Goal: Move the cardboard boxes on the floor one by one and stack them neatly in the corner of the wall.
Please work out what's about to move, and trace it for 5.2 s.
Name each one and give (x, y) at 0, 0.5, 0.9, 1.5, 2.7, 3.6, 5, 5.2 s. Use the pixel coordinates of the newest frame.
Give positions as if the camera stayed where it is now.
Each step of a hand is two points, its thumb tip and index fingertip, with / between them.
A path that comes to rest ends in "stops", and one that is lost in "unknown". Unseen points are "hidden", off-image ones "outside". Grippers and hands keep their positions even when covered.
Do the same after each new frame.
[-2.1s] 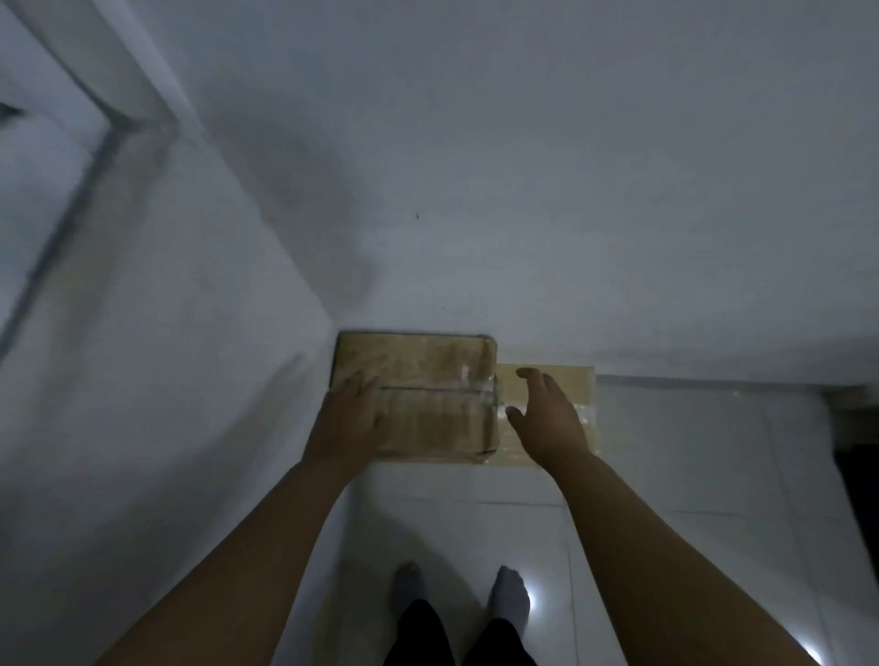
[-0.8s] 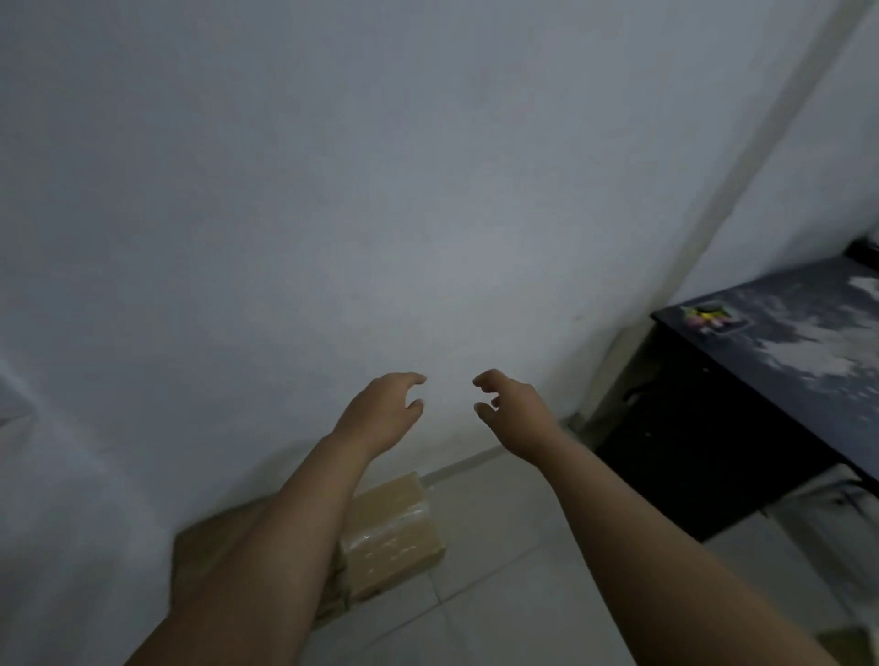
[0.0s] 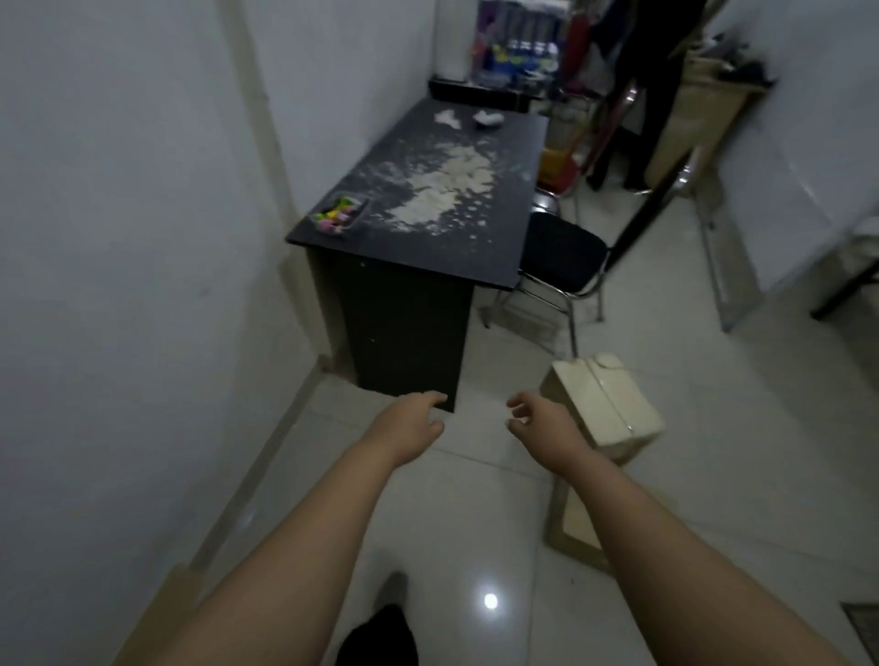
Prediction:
cream cardboard box: (604, 405) (604, 405) (604, 405) (604, 405) (602, 401) (621, 360) (283, 535) (251, 562)
left hand: (441, 421)/(444, 392) (520, 355)/(529, 343) (570, 352)/(579, 343) (606, 349)/(609, 347) (585, 373)/(585, 355) (585, 329)/(565, 314) (180, 596)/(108, 623) (147, 647)/outside
right hand: (507, 422)/(507, 408) (580, 404)/(585, 398) (624, 406)/(628, 404) (681, 400)/(682, 401) (624, 421)/(634, 437) (680, 357)/(696, 363) (322, 441)/(334, 412) (281, 463)/(292, 432)

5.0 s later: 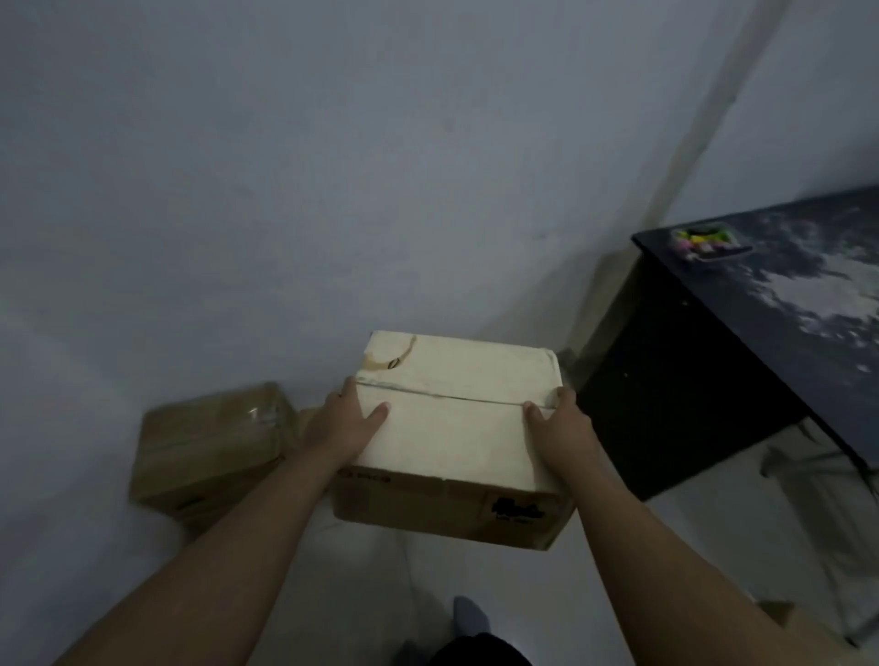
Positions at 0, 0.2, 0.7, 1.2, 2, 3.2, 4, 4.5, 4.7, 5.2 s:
cream cardboard box: (453, 433) (426, 429) (397, 433) (366, 438) (362, 428) (345, 421) stops
left hand: (385, 401)/(352, 378) (354, 409)/(321, 388) (340, 437)/(303, 425) (326, 461)/(284, 439) (335, 455)/(298, 429) (313, 440)/(303, 416) (247, 257)/(238, 230) (292, 216)/(291, 189) (354, 226)/(356, 199) (569, 326)/(568, 301)
right hand: (530, 402)/(555, 392) (491, 388)/(514, 377) (442, 393)/(456, 374) (406, 413)/(419, 391) (396, 421)/(402, 397) (379, 414)/(386, 390) (327, 244)/(328, 230) (349, 236)/(352, 218) (401, 242)/(403, 225) (627, 329)/(625, 313)

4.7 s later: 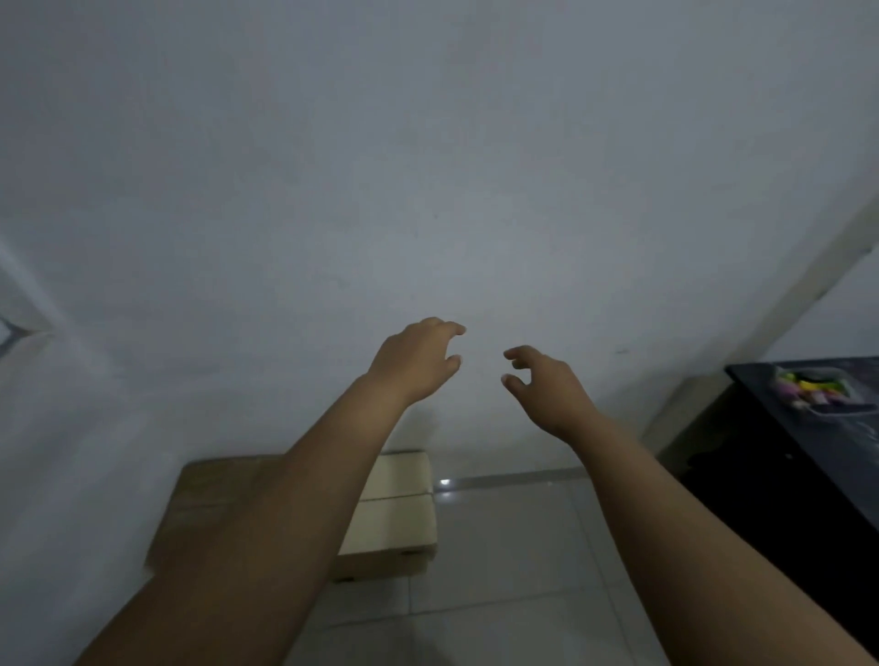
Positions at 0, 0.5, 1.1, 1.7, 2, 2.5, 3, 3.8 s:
left hand: (459, 352)/(463, 321) (690, 507)/(685, 469) outside outside outside outside outside outside
right hand: (504, 373)/(506, 352) (769, 529)/(760, 501) outside outside outside outside outside outside

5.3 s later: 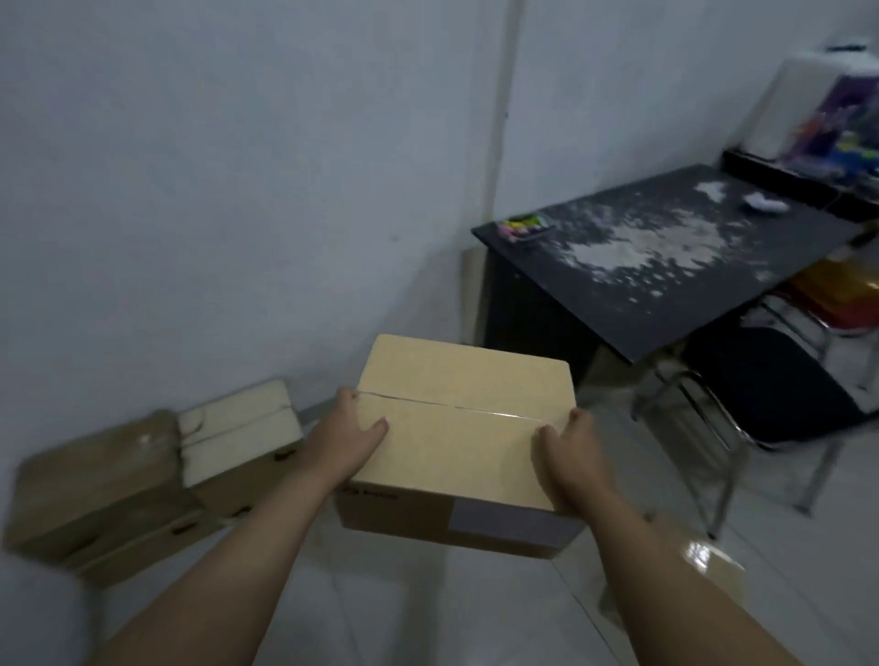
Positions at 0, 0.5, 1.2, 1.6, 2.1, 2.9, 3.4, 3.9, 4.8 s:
tan cardboard box with white label: (460, 437) (287, 393) (156, 336) (100, 358) (35, 394) (51, 443) (69, 449) (65, 445) (59, 444)
left hand: (386, 417)/(359, 399) (193, 394)/(152, 394) (56, 357)/(6, 374) outside outside (4, 475)/outside (28, 484)/outside (17, 479)/outside (17, 480)/outside
right hand: (546, 428)/(572, 412) (343, 350)/(374, 330) (197, 279)/(225, 255) (140, 302)/(173, 279) (71, 347)/(115, 328) (93, 414)/(117, 397) (107, 435)/(138, 401) stops

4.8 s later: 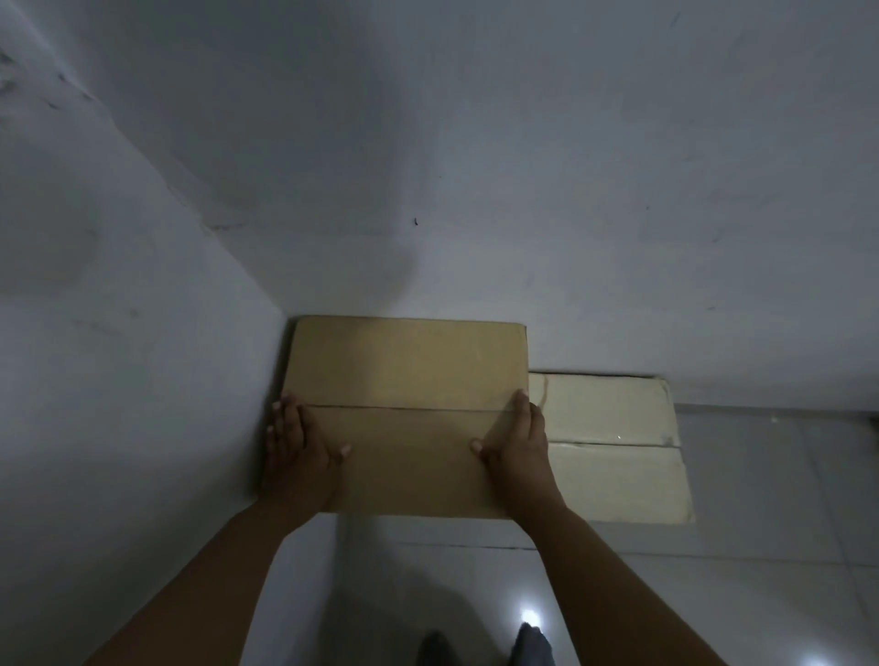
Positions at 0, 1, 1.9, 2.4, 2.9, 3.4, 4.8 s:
tan cardboard box with white label: (405, 415) (414, 463) stops
left hand: (343, 444)/(295, 401) (433, 411)/(401, 279) unknown
right hand: (470, 439)/(519, 388) outside unknown

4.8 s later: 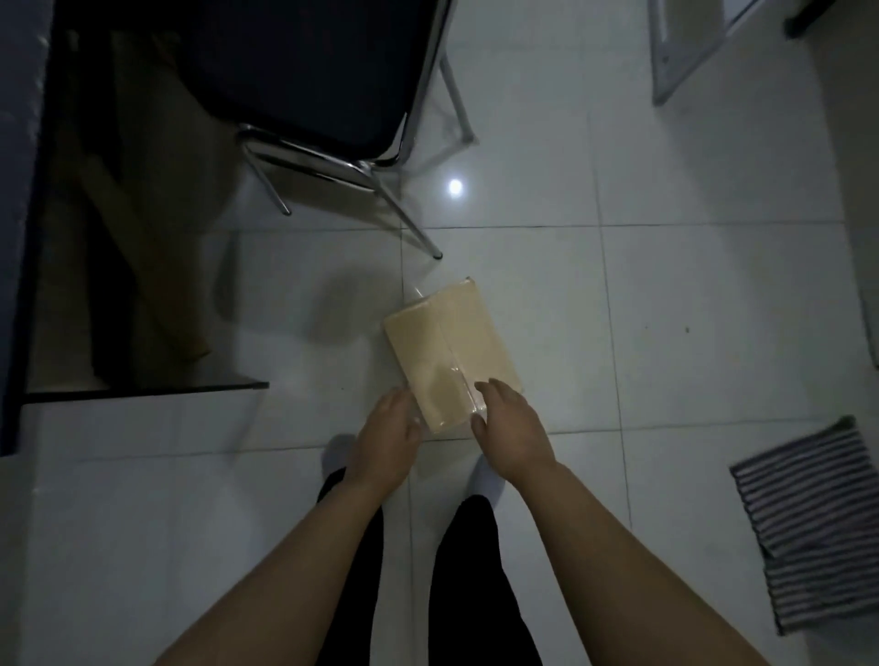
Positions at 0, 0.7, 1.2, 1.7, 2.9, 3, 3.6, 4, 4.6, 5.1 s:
tan cardboard box with black logo: (450, 353) (455, 351) (455, 352) (441, 366) outside outside outside hidden outside outside
left hand: (412, 415)/(410, 390) (440, 330)/(437, 308) (427, 323)/(406, 306) (384, 359)/(375, 356) outside outside unknown
right hand: (474, 409)/(479, 377) (486, 393)/(509, 378) (485, 373)/(526, 367) (492, 357)/(520, 335) (271, 641)/(306, 517) outside/(197, 624) unknown

